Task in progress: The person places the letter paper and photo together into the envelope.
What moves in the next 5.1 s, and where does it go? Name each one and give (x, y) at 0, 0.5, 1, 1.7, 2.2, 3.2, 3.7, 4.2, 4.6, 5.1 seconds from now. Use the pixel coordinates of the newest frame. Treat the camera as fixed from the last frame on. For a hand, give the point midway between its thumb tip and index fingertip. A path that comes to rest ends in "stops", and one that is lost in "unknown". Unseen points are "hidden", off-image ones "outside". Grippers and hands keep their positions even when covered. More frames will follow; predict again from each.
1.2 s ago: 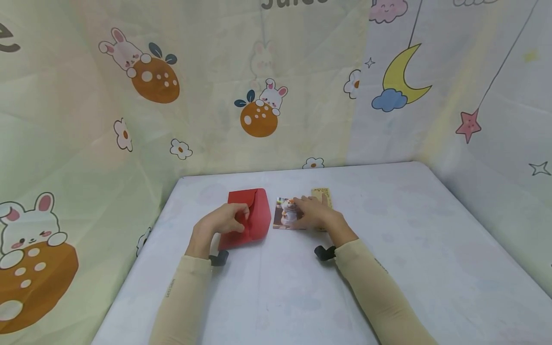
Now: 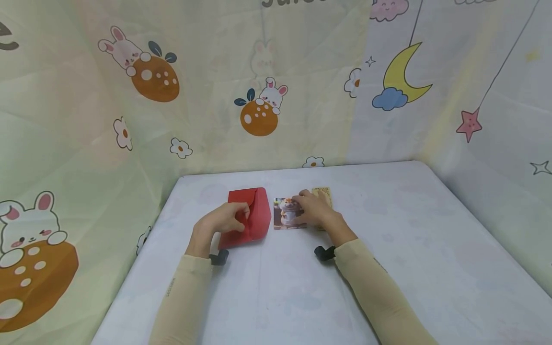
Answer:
colorful photo: (290, 213) (290, 214) (289, 213) (287, 210) (287, 206) (275, 196) (273, 204) (269, 208) (265, 210) (263, 210)
right hand: (294, 211) (293, 210) (293, 210) (292, 205) (292, 198) (285, 195) (282, 201) (277, 205) (273, 207) (271, 207)

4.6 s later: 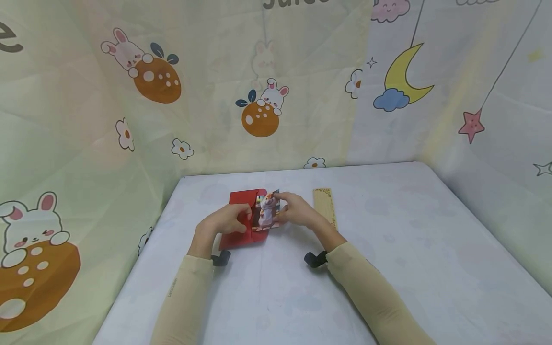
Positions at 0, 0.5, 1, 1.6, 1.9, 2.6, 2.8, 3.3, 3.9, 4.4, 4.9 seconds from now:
colorful photo: (267, 211) (264, 211) (262, 213) (259, 214) (257, 216) (256, 219) (256, 220) (255, 221) stops
right hand: (274, 208) (272, 208) (270, 210) (267, 213) (264, 214) (262, 215) (260, 218) (254, 223) (253, 230) stops

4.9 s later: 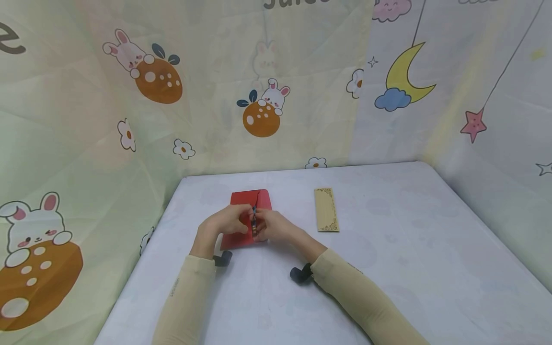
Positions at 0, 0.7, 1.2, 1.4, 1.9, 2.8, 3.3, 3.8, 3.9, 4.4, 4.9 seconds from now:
right hand: (252, 231) (252, 231) (254, 229) (256, 226) (263, 210) (276, 200) (282, 197) (294, 190) (297, 190) (311, 188) (320, 188)

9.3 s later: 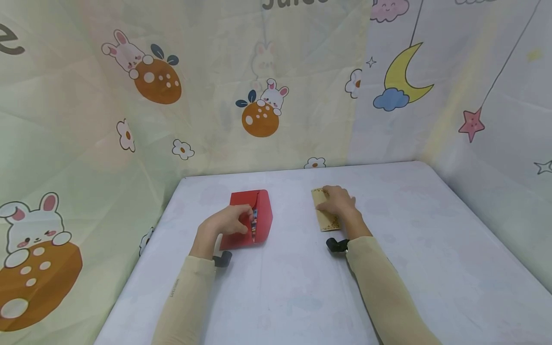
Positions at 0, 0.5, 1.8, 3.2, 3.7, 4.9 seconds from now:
folded beige letter paper: (325, 209) (325, 208) (317, 199) (288, 201) (282, 203) (268, 212)
right hand: (323, 197) (322, 197) (322, 191) (292, 194) (287, 196) (274, 204)

